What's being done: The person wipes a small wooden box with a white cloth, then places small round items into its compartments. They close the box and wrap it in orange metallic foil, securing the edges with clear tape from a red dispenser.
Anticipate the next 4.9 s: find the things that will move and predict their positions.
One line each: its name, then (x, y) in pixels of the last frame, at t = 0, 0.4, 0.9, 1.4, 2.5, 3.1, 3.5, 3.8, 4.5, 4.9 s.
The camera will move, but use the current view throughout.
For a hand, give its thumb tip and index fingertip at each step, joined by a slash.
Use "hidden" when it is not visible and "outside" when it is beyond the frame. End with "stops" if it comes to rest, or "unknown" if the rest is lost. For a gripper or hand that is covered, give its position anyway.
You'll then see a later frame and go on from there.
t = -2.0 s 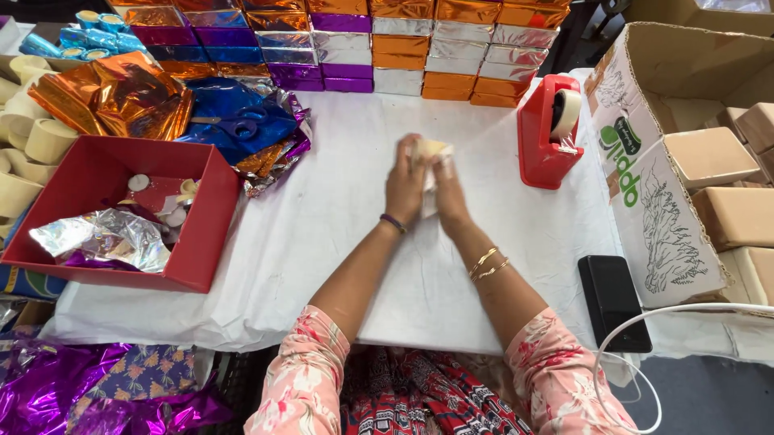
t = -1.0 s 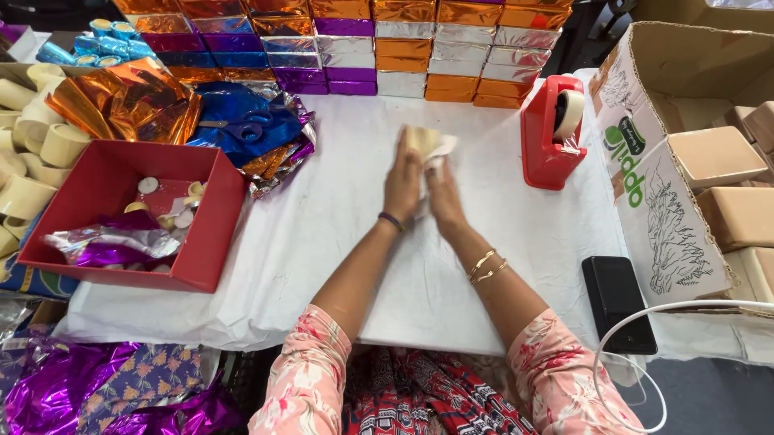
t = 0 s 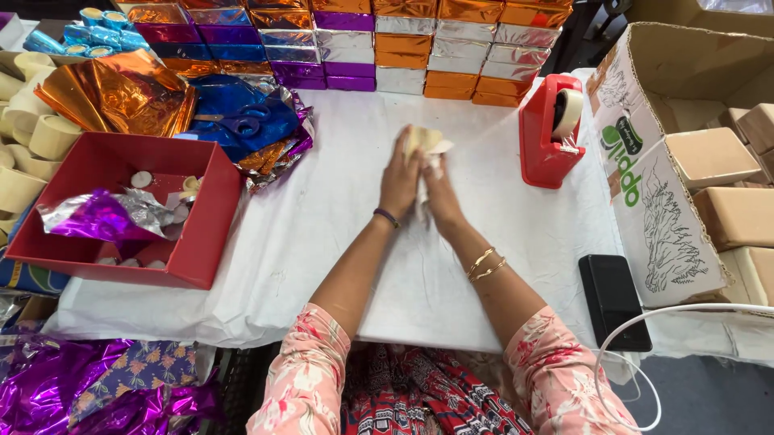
wooden box base with two round compartments: (418, 145) (426, 189) (420, 159) (388, 134) (425, 151) (423, 154) (359, 128) (315, 127) (418, 141) (421, 151)
flat wooden box lid: (431, 144) (438, 189) (428, 145) (407, 130) (449, 143) (453, 169) (418, 166) (444, 212) stops
white cloth: (433, 163) (450, 162) (457, 147) (407, 153) (451, 146) (442, 162) (438, 171) (434, 178) (430, 162) (416, 173)
left hand: (419, 147)/(408, 124) (436, 156)/(422, 153) (410, 146)/(389, 140) (393, 139)/(385, 119) (429, 150)/(431, 140) (431, 148)/(436, 141) (351, 125)/(360, 116) (306, 125)/(310, 110) (425, 146)/(412, 130) (441, 162)/(418, 133)
right hand: (430, 162)/(435, 148) (444, 156)/(434, 149) (456, 149)/(449, 135) (416, 168)/(418, 147) (446, 156)/(446, 133) (449, 161)/(442, 128) (425, 185)/(421, 174) (430, 192)/(421, 170) (421, 176)/(420, 171) (420, 187)/(415, 181)

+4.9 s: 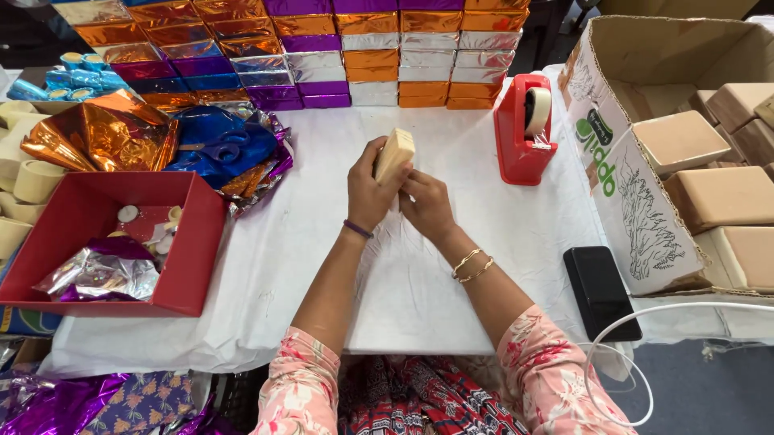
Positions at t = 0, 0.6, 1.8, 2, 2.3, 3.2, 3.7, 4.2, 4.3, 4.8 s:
wooden box base with two round compartments: (394, 157) (312, 146) (403, 161) (399, 154) (403, 156) (412, 170) (349, 150) (348, 149) (350, 152) (406, 171)
white cloth: (393, 179) (365, 202) (410, 172) (424, 175) (419, 169) (427, 167) (386, 169) (388, 167) (396, 164) (400, 174)
left hand: (414, 166)/(389, 140) (328, 143)/(321, 134) (401, 159)/(414, 147) (410, 165)/(388, 123) (405, 162)/(402, 128) (407, 164)/(427, 164) (327, 145)/(346, 130) (329, 145)/(350, 131) (332, 147)/(349, 132) (414, 183)/(391, 136)
right hand: (400, 192)/(393, 187) (383, 197)/(393, 196) (414, 168)/(408, 155) (409, 176)/(410, 155) (418, 173)/(413, 160) (422, 170)/(429, 170) (404, 175)/(397, 157) (401, 182)/(390, 164) (404, 180)/(394, 166) (403, 180)/(405, 173)

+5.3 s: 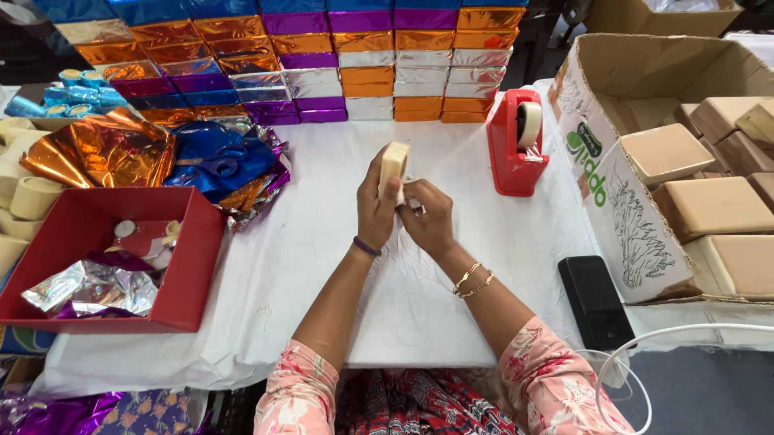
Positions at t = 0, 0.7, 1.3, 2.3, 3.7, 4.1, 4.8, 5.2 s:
wooden box base with two round compartments: (393, 170) (373, 166) (392, 168) (416, 172) (369, 151) (407, 169) (412, 176) (374, 169)
white cloth: (409, 193) (389, 185) hidden (435, 172) (384, 185) (400, 179) (432, 169) (465, 191)
left hand: (389, 174)/(392, 148) (365, 164)/(375, 148) (395, 172)/(382, 141) (424, 181)/(414, 140) (355, 153)/(372, 151) (410, 176)/(399, 138) (423, 185)/(417, 150) (383, 163)/(380, 149)
right hand: (401, 198)/(401, 196) (395, 204)/(388, 189) (400, 193)/(392, 186) (428, 178)/(426, 170) (408, 192)/(406, 185) (404, 189)/(403, 192) (430, 179)/(426, 175) (450, 195)/(459, 193)

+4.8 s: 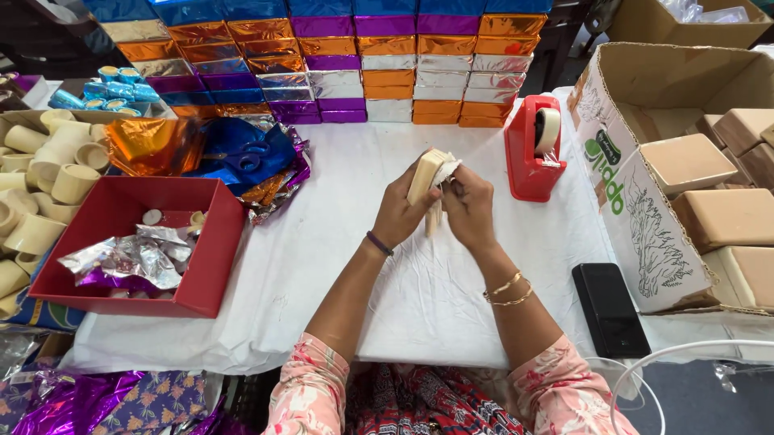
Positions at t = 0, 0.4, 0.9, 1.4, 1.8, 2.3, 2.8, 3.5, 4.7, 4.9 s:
wooden box base with two round compartments: (426, 176) (388, 170) (399, 180) (401, 190) stops
flat wooden box lid: (433, 215) (433, 215) (448, 174) (439, 170) stops
white cloth: (446, 170) (477, 194) (507, 219) stops
small round golden item: hidden hidden hidden hidden hidden hidden hidden (300, 197) (399, 187) (399, 187)
left hand: (437, 186)/(432, 152) (397, 164)/(394, 151) (407, 180)/(371, 161) (161, 207)/(164, 202) (192, 255)/(195, 241) (184, 248)/(188, 244) (192, 263)/(194, 269) (282, 189)/(286, 186) (227, 218)/(192, 179) (233, 228)/(205, 194)
right hand: (443, 181)/(440, 177) (462, 198)/(471, 196) (415, 205)/(419, 175) (411, 204)/(412, 178) (409, 204)/(409, 177) (408, 205)/(410, 178) (408, 203)/(410, 177) (410, 213)/(409, 197) stops

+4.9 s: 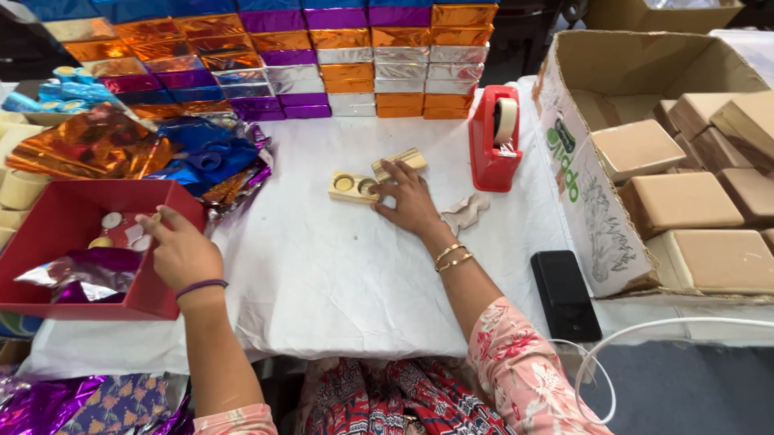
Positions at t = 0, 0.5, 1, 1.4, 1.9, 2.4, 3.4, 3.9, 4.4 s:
wooden box base with two round compartments: (356, 187) (356, 187) (356, 187) (356, 187) (364, 200) (364, 207) (374, 204) (370, 198) (370, 198)
flat wooden box lid: (400, 164) (400, 164) (400, 164) (400, 164) (410, 176) (383, 183) (378, 195) (371, 189) (371, 189)
small round golden item: (155, 219) (226, 212) (300, 205) (368, 199) (368, 199) (368, 199) hidden hidden hidden
left hand: (191, 234)/(159, 202) (580, 243)/(653, 188) (375, 176)/(373, 165) (366, 187)/(360, 158) (363, 217)/(365, 189) (366, 225)/(359, 148) (367, 217)/(369, 189) (361, 213)/(363, 186) (367, 209)/(366, 181)
right hand: (373, 208)/(372, 192) (372, 211)/(375, 195) (377, 212)/(384, 162) (376, 215)/(379, 168) (417, 170)/(446, 142) (395, 174)/(397, 149) (416, 173)/(421, 143) (737, 106)/(770, 76) (533, 70)/(533, 43)

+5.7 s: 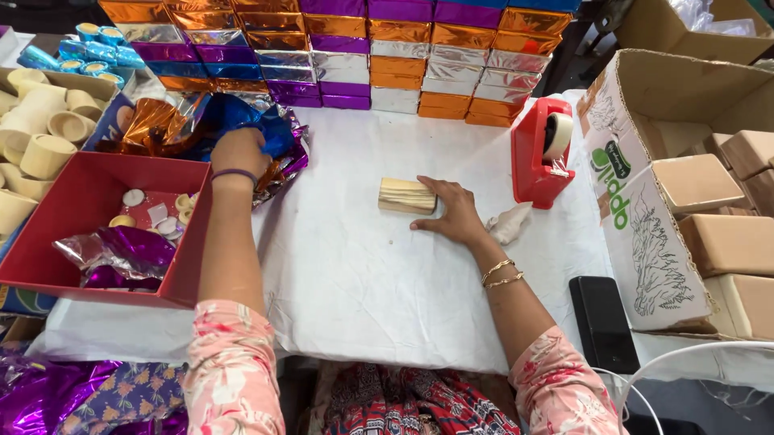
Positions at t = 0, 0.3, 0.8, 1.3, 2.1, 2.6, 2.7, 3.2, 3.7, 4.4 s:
wooden box base with two round compartments: (406, 202) (406, 202) (406, 202) (406, 202) (406, 202) (448, 190) (462, 190) (472, 187) (472, 187) (460, 187)
flat wooden box lid: (408, 192) (408, 192) (408, 192) (408, 192) (408, 192) (450, 180) (466, 181) (477, 179) (477, 179) (464, 179)
orange and silver foil sheet: (175, 123) (171, 116) (194, 131) (194, 131) (138, 90) (340, 142) (377, 183) (375, 219) (385, 220) (396, 206)
left hand: (262, 147)/(258, 137) (219, 122)/(216, 121) (254, 171)/(248, 159) (249, 163)/(246, 163) (152, 64)/(145, 48) (368, 176)/(395, 155) (409, 213)/(436, 200) (393, 227)/(379, 206) (399, 236)/(411, 206) (434, 244)/(420, 178)
right hand: (411, 230)/(420, 176) (410, 228)/(419, 179) (412, 229)/(420, 181) (412, 231)/(421, 181) (416, 228)/(425, 181) (448, 204)/(467, 178) (461, 200)/(483, 174) (433, 221)/(439, 201) (433, 212)/(437, 206) (458, 202)/(481, 173)

